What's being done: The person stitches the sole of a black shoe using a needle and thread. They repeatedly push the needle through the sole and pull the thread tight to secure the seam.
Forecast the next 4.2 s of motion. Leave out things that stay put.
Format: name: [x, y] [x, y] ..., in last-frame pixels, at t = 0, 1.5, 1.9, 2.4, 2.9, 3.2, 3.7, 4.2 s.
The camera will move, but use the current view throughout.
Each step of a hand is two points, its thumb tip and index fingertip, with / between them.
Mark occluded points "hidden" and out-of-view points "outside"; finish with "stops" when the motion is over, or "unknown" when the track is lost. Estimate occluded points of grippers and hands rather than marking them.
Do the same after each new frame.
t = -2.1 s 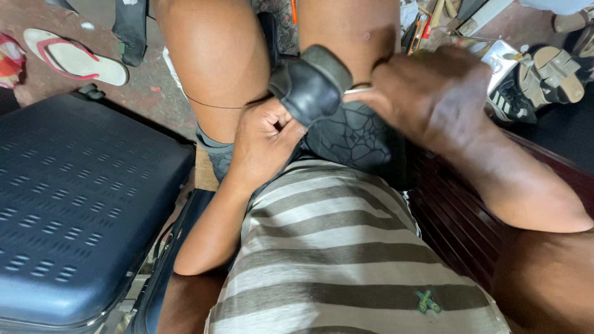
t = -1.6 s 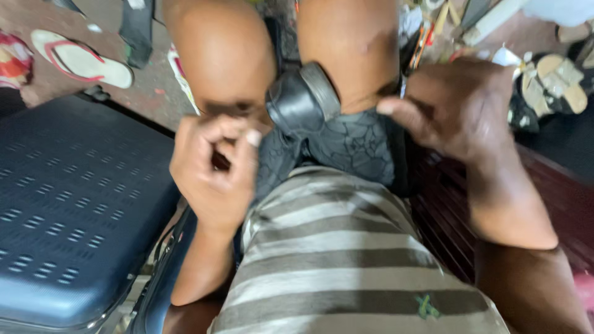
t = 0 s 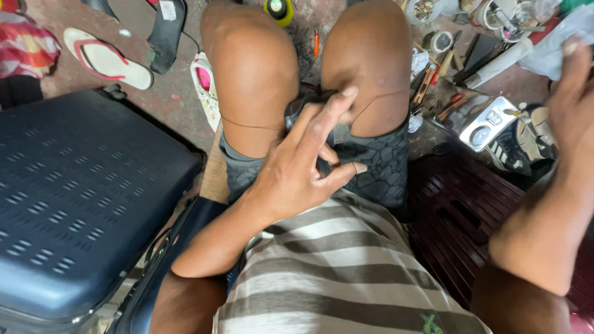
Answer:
black leather shoe: [303, 109] [356, 109] [340, 106] [340, 106] [342, 105] [338, 106] [333, 98] [334, 100]
stitching awl with yellowish handle: hidden [413, 128] [399, 136] [395, 133] [436, 133] [419, 113] [459, 114] [415, 149]
black sewing thread: [367, 104] [251, 128] [252, 124] [256, 121] [271, 112] [266, 114] [399, 101] [406, 98]
left hand: [357, 166]/[347, 90] [337, 130]/[329, 128] [336, 122]/[322, 125] [325, 122]/[329, 107] [345, 128]/[341, 121] [341, 127]/[336, 128] [328, 134]/[338, 112] [336, 123]/[342, 112]

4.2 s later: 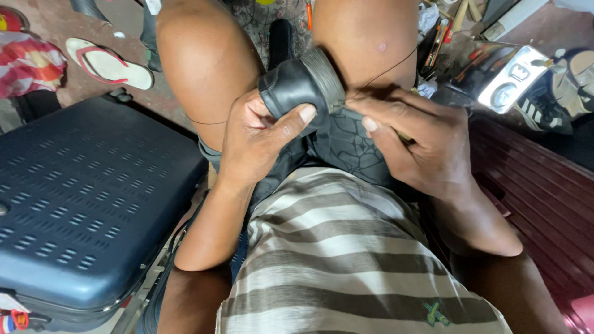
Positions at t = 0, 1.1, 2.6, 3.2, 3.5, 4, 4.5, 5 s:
black leather shoe: [300, 88] [298, 102] [313, 102] [303, 108] [305, 111] [311, 102] [301, 107] [285, 100]
stitching awl with yellowish handle: [394, 131] [338, 115] [408, 96] [348, 118] [345, 123] [358, 109] [408, 90] [398, 99]
black sewing thread: [381, 74] [225, 128] [271, 142] [222, 132] [222, 131] [223, 127] [365, 102] [351, 113]
left hand: [309, 112]/[314, 99] [315, 135]/[314, 123] [264, 148]/[252, 147] [299, 131]/[307, 120] [308, 132]/[316, 121] [307, 130]/[302, 131] [295, 135]/[302, 127] [336, 151]/[320, 134]
right hand: [368, 116]/[357, 100] [366, 124]/[349, 106] [380, 107]/[381, 96] [354, 123]/[360, 112] [346, 127]/[368, 119] [356, 109]/[384, 111] [392, 107]/[441, 94] [371, 129]/[420, 116]

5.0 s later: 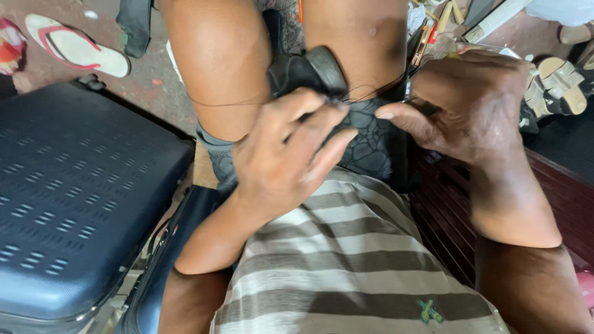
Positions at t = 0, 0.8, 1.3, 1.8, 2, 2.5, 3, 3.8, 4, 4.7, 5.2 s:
black leather shoe: [306, 74] [306, 74] [306, 74] [306, 74] [306, 74] [313, 76] [319, 77] [320, 65] [318, 63] [313, 78] [336, 56]
stitching awl with yellowish handle: [410, 83] [446, 118] [422, 114] [400, 110] [392, 109] [369, 99] [388, 90] [392, 100] [446, 90] [467, 96] [480, 101]
black sewing thread: [364, 94] [353, 123] [359, 83] [388, 53] [384, 56] [234, 108] [210, 106] [218, 95] [223, 93] [369, 37] [395, 80]
left hand: [347, 133]/[334, 111] [350, 129]/[357, 72] [361, 139]/[330, 48] [320, 124]/[321, 69] [268, 104]/[262, 87] [156, 102]/[147, 135] [313, 105]/[302, 92] [308, 90]/[299, 96] [310, 98]/[313, 62] [321, 108]/[323, 97] [335, 82]/[339, 71]
right hand: [380, 113]/[431, 103] [387, 126]/[399, 120] [533, 12]/[521, 18] [386, 108]/[379, 79] [355, 127]/[366, 77] [329, 104]/[344, 67] [338, 103]/[355, 60] [361, 101]/[372, 80] [406, 95]/[409, 97] [381, 60]/[384, 82] [519, 65]/[486, 82]

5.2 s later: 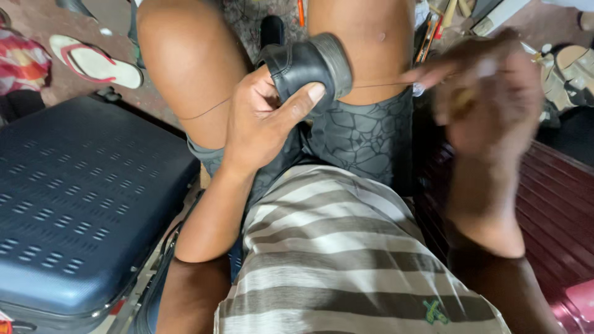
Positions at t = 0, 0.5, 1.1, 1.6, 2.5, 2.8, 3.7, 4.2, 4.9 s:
black leather shoe: [306, 71] [308, 75] [286, 73] [281, 76] [290, 84] [286, 88] [310, 77] [290, 91] [294, 89]
stitching awl with yellowish handle: [461, 98] [425, 125] [380, 114] [332, 100] [371, 82] [382, 83] [409, 87] [345, 112] [345, 109]
black sewing thread: [373, 85] [366, 98] [197, 121] [208, 118] [212, 121] [211, 123] [260, 146] [207, 137] [209, 134]
left hand: [315, 92]/[318, 81] [312, 87]/[318, 84] [304, 88]/[308, 83] [310, 113]/[305, 110] [316, 112]/[311, 101] [300, 125]/[293, 106] [225, 164]/[228, 163] [291, 118]/[295, 112] [304, 117]/[303, 117]
right hand: [494, 60]/[465, 80] [406, 108]/[396, 101] [359, 103]/[347, 92] [358, 109]/[340, 94] [337, 107]/[347, 109] [333, 108]/[346, 102] [382, 89]/[390, 92] [353, 114]/[349, 105] [344, 117]/[364, 112]

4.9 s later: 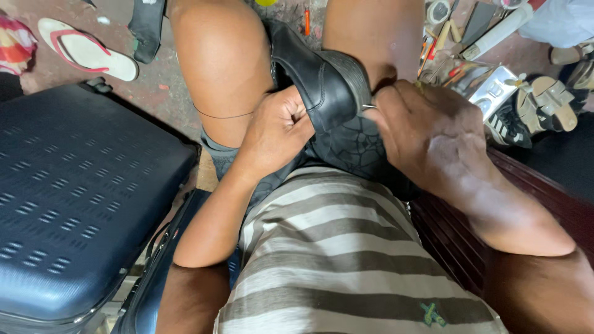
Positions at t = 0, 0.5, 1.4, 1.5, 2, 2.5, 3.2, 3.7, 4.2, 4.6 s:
black leather shoe: [322, 82] [332, 78] [334, 79] [328, 83] [318, 64] stops
stitching awl with yellowish handle: [373, 107] [391, 102] [383, 104] [393, 103] [423, 92] [401, 87] [387, 84] [485, 64] [383, 122] [395, 122]
black sewing thread: [227, 116] [229, 118] [233, 114] [233, 117] [388, 106] [359, 114] [361, 145] [369, 51] [367, 45] [369, 51]
left hand: [325, 111]/[324, 112] [322, 110]/[330, 99] [326, 109]/[323, 108] [326, 109]/[323, 105] [318, 120]/[312, 105] [341, 120]/[341, 114] [360, 146]/[350, 75] [366, 151]/[331, 64] [363, 144]/[324, 63] [278, 111]/[272, 103]
right hand: [371, 114]/[392, 112] [368, 115]/[418, 115] [375, 111]/[410, 110] [373, 114]/[415, 106] [405, 116]/[437, 119] [354, 152]/[369, 119] [349, 118]/[360, 117] [457, 20]/[453, 12] [406, 110]/[407, 88] [353, 144]/[369, 91]

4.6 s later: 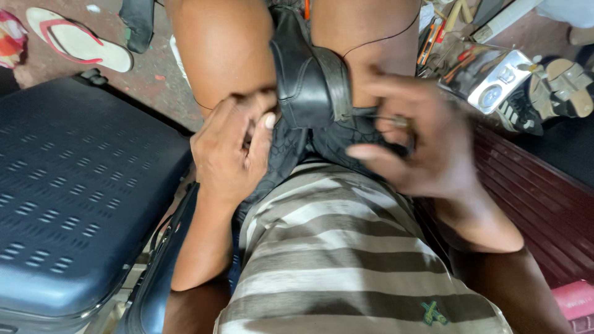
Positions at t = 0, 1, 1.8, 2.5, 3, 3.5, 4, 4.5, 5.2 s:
black leather shoe: [308, 79] [334, 74] [328, 74] [325, 73] [318, 75] [328, 69] [318, 56] [314, 57] [321, 58]
stitching awl with yellowish handle: [395, 121] [403, 94] [398, 87] [387, 94] [377, 100] [474, 90] [435, 124] [397, 116] [362, 100]
black sewing thread: [367, 44] [219, 100] [223, 94] [227, 88] [226, 91] [219, 95] [374, 92] [211, 98] [217, 96]
left hand: [272, 110]/[265, 102] [324, 97]/[315, 92] [324, 91]/[313, 90] [324, 108]/[330, 91] [328, 99]/[327, 93] [335, 87]/[336, 75] [326, 82]/[328, 70] [326, 87]/[325, 75] [337, 103]/[332, 86]
right hand: [351, 144]/[368, 87] [349, 110]/[362, 52] [368, 113]/[381, 74] [373, 101]/[379, 100] [351, 85]/[365, 99] [526, 40]/[484, 56] [414, 103]/[402, 90] [384, 105]/[368, 85] [386, 107]/[369, 95]

